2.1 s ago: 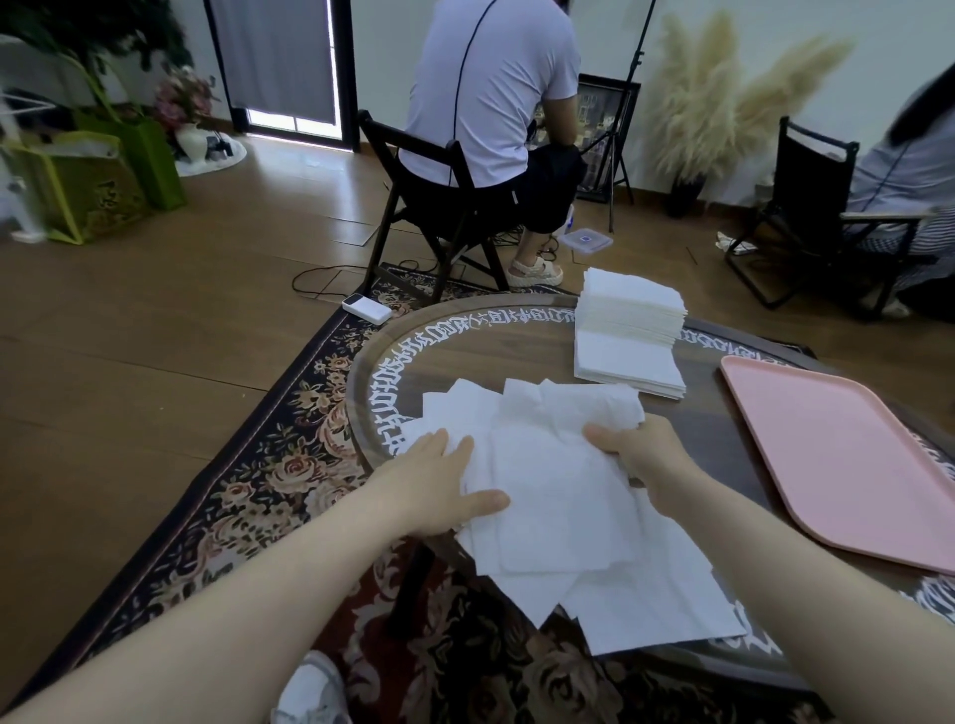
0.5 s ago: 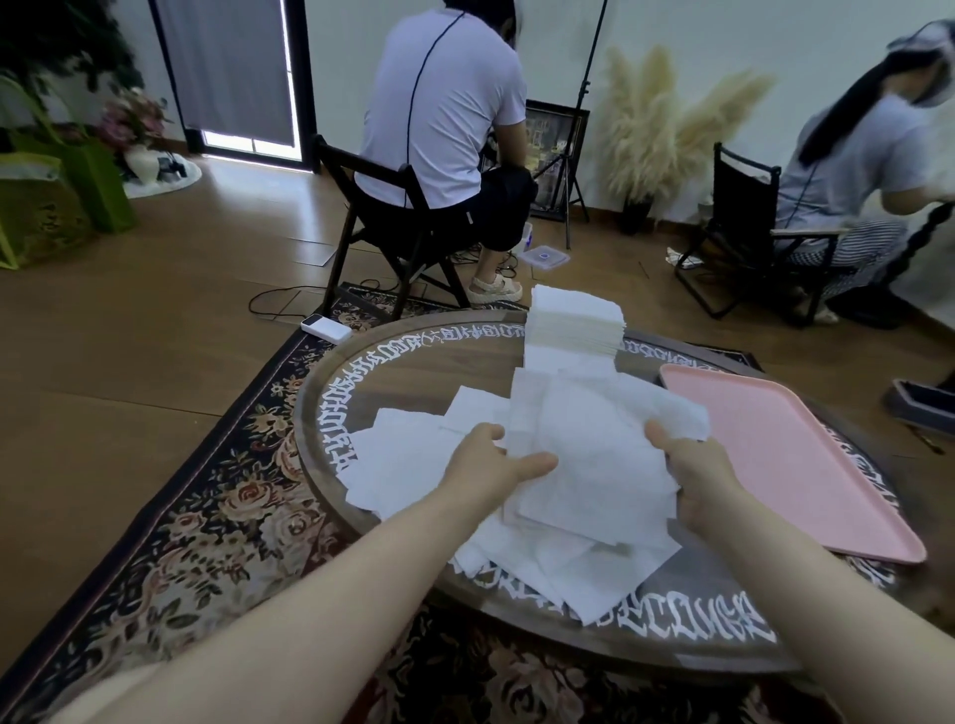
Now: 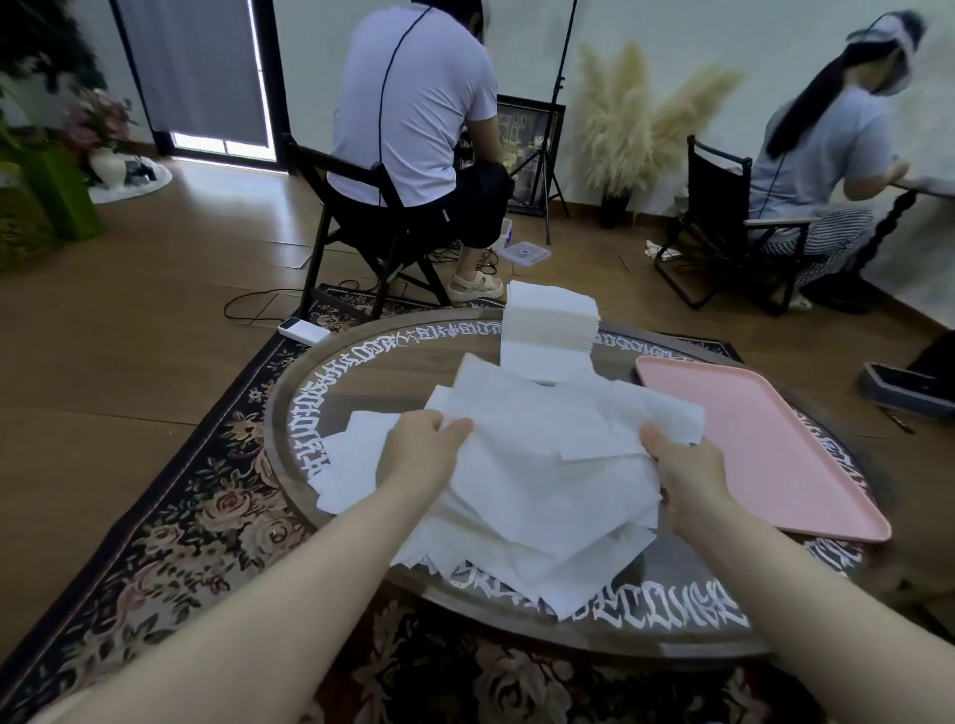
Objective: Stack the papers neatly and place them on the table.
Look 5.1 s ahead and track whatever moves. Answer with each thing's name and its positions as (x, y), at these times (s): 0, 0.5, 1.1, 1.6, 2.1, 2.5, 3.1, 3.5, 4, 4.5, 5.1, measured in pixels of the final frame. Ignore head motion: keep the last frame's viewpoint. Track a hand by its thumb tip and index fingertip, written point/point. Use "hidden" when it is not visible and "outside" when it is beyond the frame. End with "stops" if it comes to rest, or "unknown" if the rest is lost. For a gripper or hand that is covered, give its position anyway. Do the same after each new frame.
bunch of white paper napkins: (564, 445) (648, 383) (533, 364) (581, 356) (546, 375) (583, 372) (573, 414) (568, 415) (596, 396) (580, 406) (606, 403)
left hand: (462, 419)/(432, 442) (521, 399)/(478, 442) (475, 371)/(478, 353) (487, 398)/(492, 380) (521, 385)/(514, 353) (522, 389)/(522, 362) (544, 408)/(553, 379) (550, 413)/(557, 382) (556, 404)/(551, 364) (539, 366)/(543, 351) (503, 404)/(516, 403)
right hand: (641, 425)/(643, 421) (703, 378)/(693, 377) (600, 414)/(589, 402) (643, 367)/(625, 338) (611, 380)/(595, 372) (630, 365)/(614, 360) (600, 401)/(597, 406) (576, 409)/(596, 385) (666, 355)/(644, 350) (626, 391)/(612, 379) (668, 357)/(657, 327)

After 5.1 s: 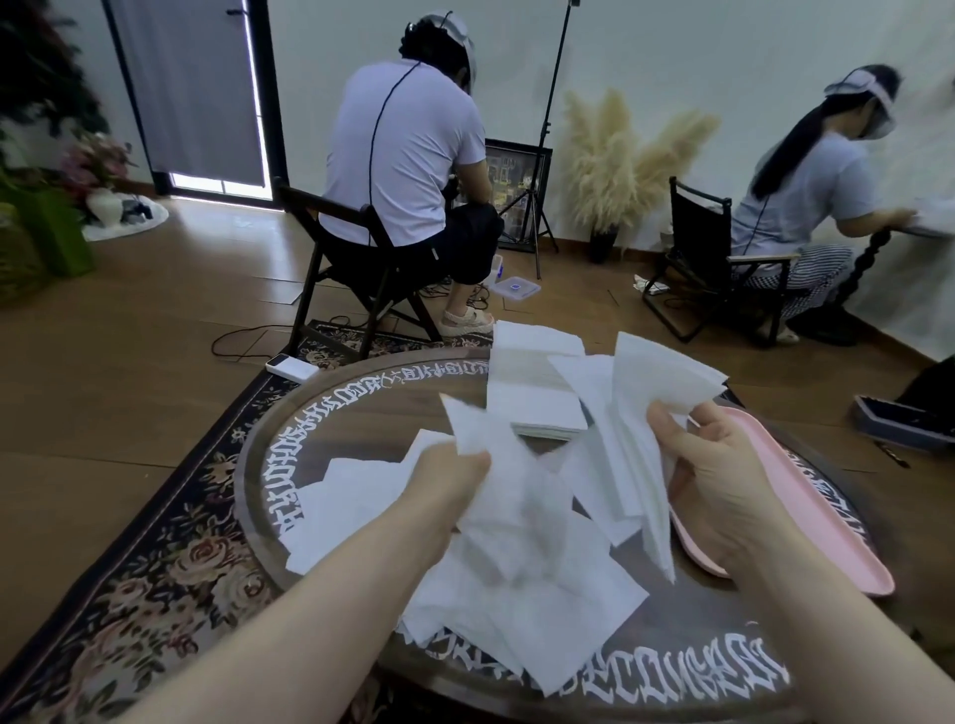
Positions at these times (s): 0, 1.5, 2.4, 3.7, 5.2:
bunch of white paper napkins: (589, 455) (562, 459) (556, 455) (533, 446) (574, 497)
left hand: (485, 454)/(498, 453) (541, 436)/(527, 418) (538, 438)/(525, 418) (545, 430)/(528, 416) (565, 451)/(558, 433)
right hand: (650, 410)/(639, 376) (616, 417)/(614, 412) (616, 427)/(637, 366) (569, 415)/(569, 423) (606, 482)/(607, 415)

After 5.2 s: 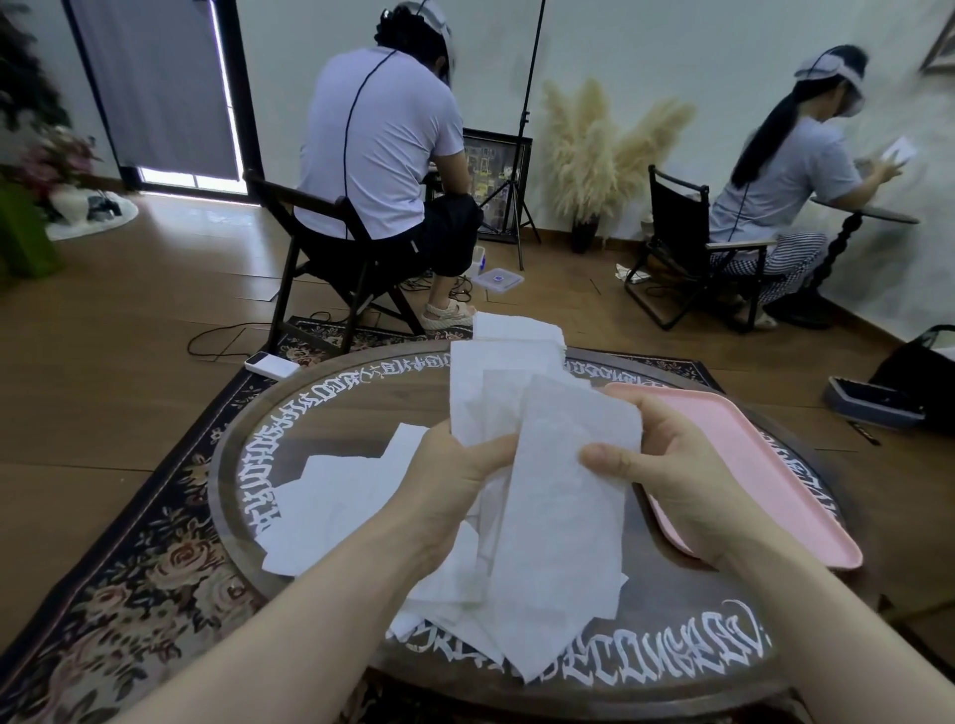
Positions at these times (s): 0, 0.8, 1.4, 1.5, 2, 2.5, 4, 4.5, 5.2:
bunch of white paper napkins: (549, 485) (553, 444) (552, 442) (552, 442) (555, 443) (549, 444) (563, 437) (567, 460) (553, 480)
left hand: (538, 440)/(533, 422) (523, 426)/(508, 407) (538, 424)/(517, 403) (538, 426)/(515, 403) (544, 431)/(521, 407) (532, 438)/(493, 388) (521, 416)/(529, 389) (513, 402)/(547, 413) (539, 433)/(558, 440)
right hand: (579, 469)/(580, 402) (598, 419)/(580, 413) (585, 421)/(571, 409) (587, 420)/(571, 409) (585, 424)/(573, 407) (563, 441)/(590, 372) (589, 434)/(581, 421) (581, 428)/(571, 407) (569, 419)/(600, 362)

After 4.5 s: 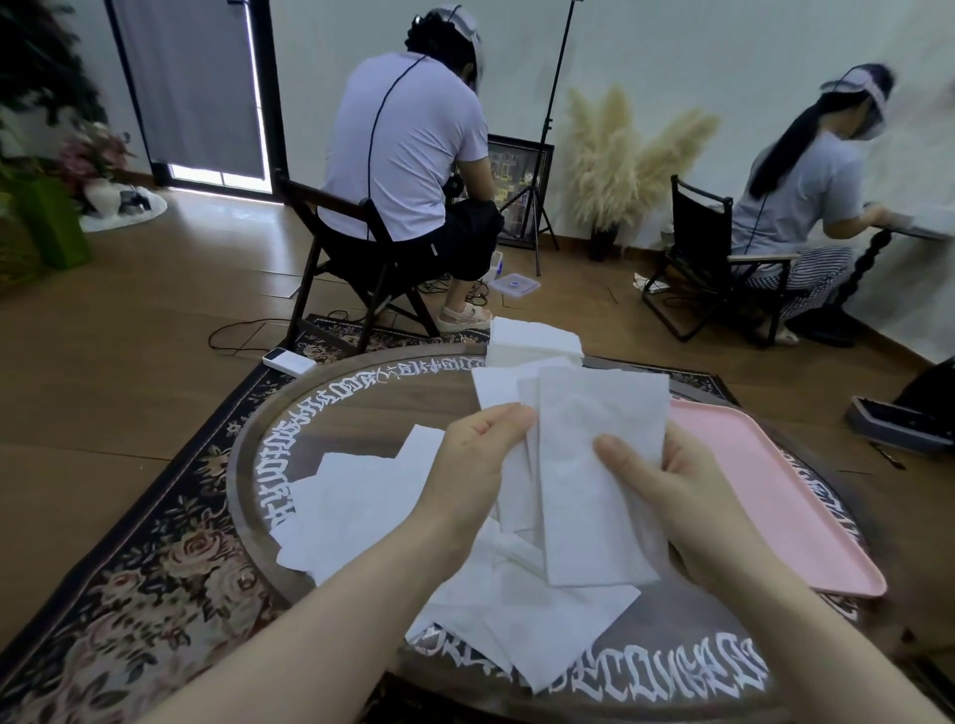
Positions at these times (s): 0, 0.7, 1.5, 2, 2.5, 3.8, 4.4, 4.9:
bunch of white paper napkins: (585, 470) (571, 490) (568, 459) (586, 459) (611, 436) (578, 471) (566, 467) (571, 484)
left hand: (532, 409)/(566, 422) (557, 441)/(577, 450) (514, 410)/(507, 337) (510, 388)/(535, 392) (513, 398)/(542, 408) (550, 416)/(572, 418) (545, 420)/(567, 418) (568, 453)/(565, 425)
right hand: (601, 438)/(591, 416) (590, 429)/(623, 373) (603, 440)/(574, 421) (624, 447)/(609, 420) (690, 401)/(683, 380) (588, 426)/(578, 404) (586, 445)/(590, 409) (582, 463)/(579, 442)

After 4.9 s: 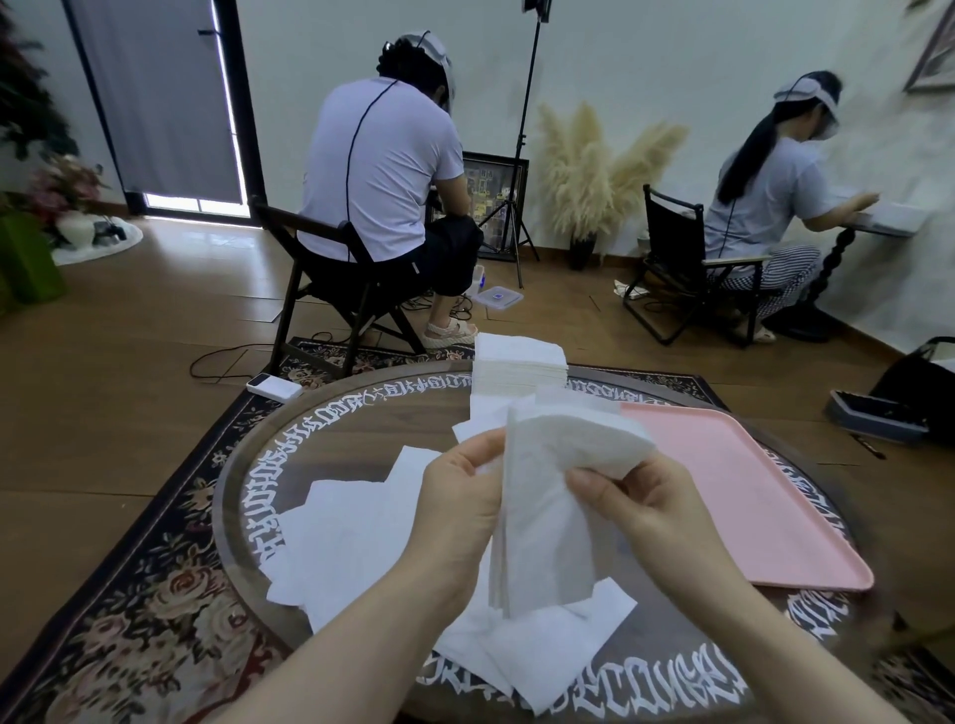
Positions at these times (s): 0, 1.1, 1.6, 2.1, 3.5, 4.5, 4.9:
left hand: (555, 469)/(551, 441) (520, 426)/(526, 434) (545, 454)/(529, 439) (534, 437)/(528, 437) (509, 430)/(507, 416) (537, 440)/(521, 413) (511, 428)/(521, 410)
right hand: (569, 479)/(565, 457) (593, 447)/(573, 426) (588, 450)/(579, 420) (592, 472)/(568, 439) (576, 485)/(553, 470) (567, 477)/(559, 446) (597, 449)/(592, 440)

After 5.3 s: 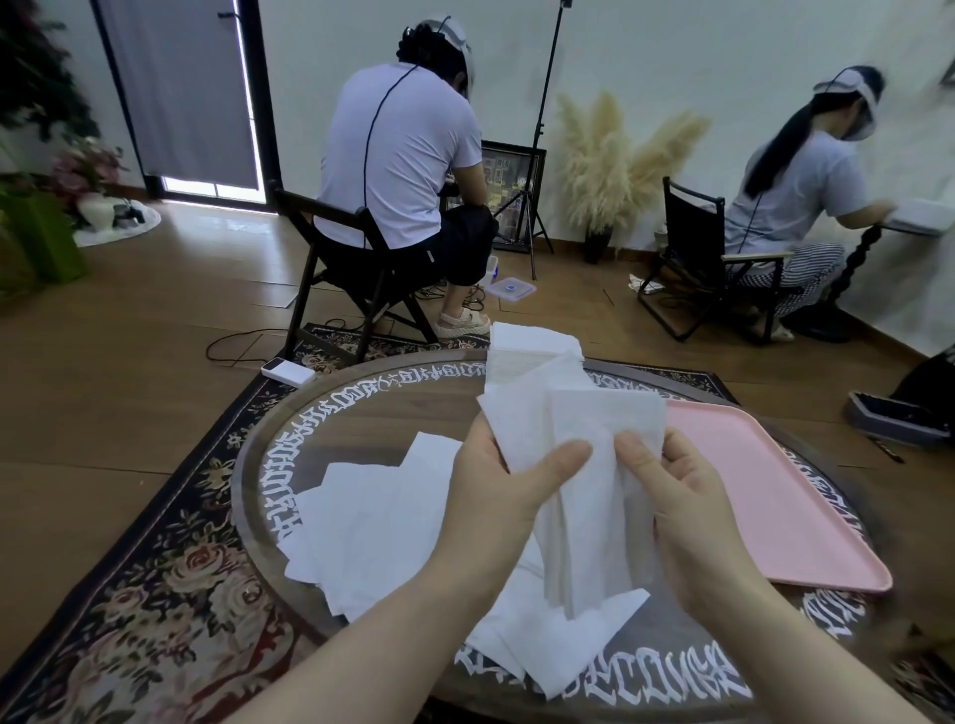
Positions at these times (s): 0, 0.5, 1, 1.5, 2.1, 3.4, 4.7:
left hand: (583, 441)/(550, 402) (544, 437)/(538, 401) (522, 416)/(532, 409) (515, 413)/(527, 427) (519, 415)/(544, 415) (550, 435)/(535, 369) (555, 422)/(591, 414)
right hand: (619, 438)/(606, 429) (596, 461)/(583, 443) (596, 458)/(574, 446) (623, 450)/(595, 431) (598, 455)/(573, 440) (616, 434)/(614, 413) (613, 450)/(593, 418)

